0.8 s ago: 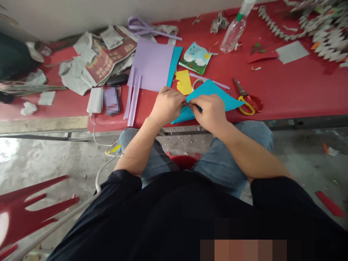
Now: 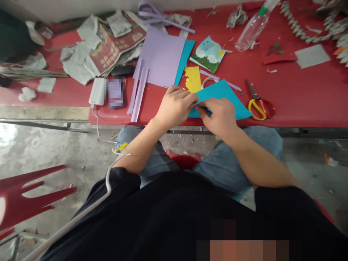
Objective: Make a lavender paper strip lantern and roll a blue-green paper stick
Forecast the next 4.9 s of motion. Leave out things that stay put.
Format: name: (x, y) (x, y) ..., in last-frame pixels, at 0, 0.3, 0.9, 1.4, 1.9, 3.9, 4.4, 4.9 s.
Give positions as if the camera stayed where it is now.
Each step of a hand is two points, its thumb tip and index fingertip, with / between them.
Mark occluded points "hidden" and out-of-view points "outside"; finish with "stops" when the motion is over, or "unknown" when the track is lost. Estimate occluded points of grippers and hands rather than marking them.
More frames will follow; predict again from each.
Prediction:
blue-green paper sheet: (220, 101) (218, 100) (212, 93) (214, 91) (218, 93) (218, 103) (218, 101) (212, 100)
left hand: (194, 100)/(196, 103) (192, 102)/(193, 107) (195, 103)/(197, 105) (193, 106)/(194, 108) (190, 108)/(193, 111) (192, 112)/(191, 113) (192, 110)/(191, 111) (190, 96)/(191, 96)

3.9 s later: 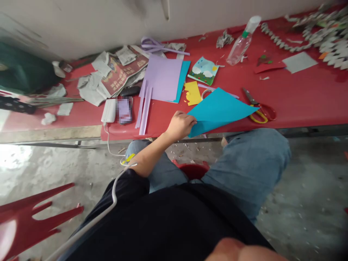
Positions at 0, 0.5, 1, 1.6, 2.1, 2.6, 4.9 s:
blue-green paper sheet: (217, 112) (218, 110) (212, 110) (219, 100) (215, 107) (211, 108) (212, 109)
left hand: (194, 121)/(194, 122) (194, 120)/(194, 121) (191, 108)/(192, 108) (196, 108)/(195, 111) (193, 119)/(191, 122) (134, 112)/(110, 106) (134, 108)/(120, 98)

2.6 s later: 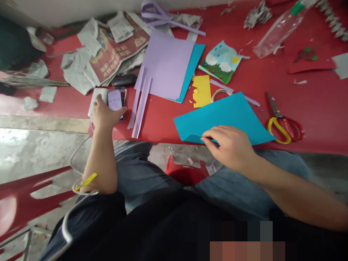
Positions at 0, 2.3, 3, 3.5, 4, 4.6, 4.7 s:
blue-green paper sheet: (226, 122) (226, 123) (237, 123) (241, 123) (236, 126) stops
left hand: (128, 108)/(99, 97) (126, 105)/(110, 89) (204, 140)/(201, 139) (199, 129)/(200, 130) (204, 130)/(202, 130) (203, 126)/(200, 130) (203, 127)/(200, 131)
right hand: (204, 137)/(204, 141) (203, 140)/(202, 142) (208, 137)/(206, 139) (212, 136)/(211, 137) stops

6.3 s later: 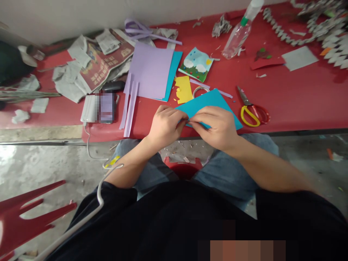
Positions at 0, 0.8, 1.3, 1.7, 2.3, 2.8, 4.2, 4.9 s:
left hand: (184, 119)/(186, 120) (185, 119)/(186, 121) (185, 119)/(186, 122) (186, 119)/(186, 122) (185, 119)/(186, 122) (186, 118)/(185, 121) (184, 114)/(188, 111) (186, 115)/(186, 117)

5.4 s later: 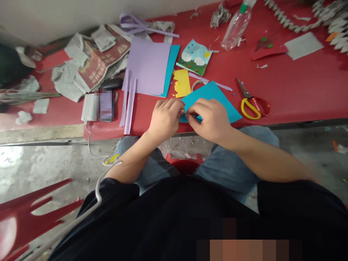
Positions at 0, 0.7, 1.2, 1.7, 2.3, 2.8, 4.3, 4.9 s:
left hand: (180, 109)/(183, 113) (183, 109)/(185, 112) (183, 109)/(186, 111) (181, 108)/(182, 112) (181, 107)/(184, 109) (181, 105)/(182, 110) (186, 112)/(187, 111) (183, 109)/(180, 111)

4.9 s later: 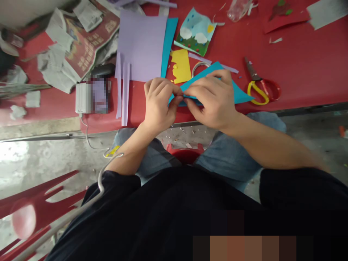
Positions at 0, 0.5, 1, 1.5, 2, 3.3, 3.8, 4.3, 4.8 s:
blue-green paper sheet: (212, 87) (213, 85) (214, 89) (213, 89) (211, 92) (206, 97) (210, 95) (210, 89) (210, 91)
left hand: (181, 95)/(179, 97) (184, 98)/(180, 98) (187, 102)/(185, 99) (182, 97)/(179, 101) (186, 100)/(182, 99) stops
right hand: (188, 100)/(184, 98) (187, 96)/(185, 100) (188, 97)/(191, 102) (186, 99)/(183, 103) (189, 97)/(186, 100) (184, 101)/(184, 102) (188, 95)/(187, 102) (189, 99)/(183, 102) (188, 98)/(184, 100)

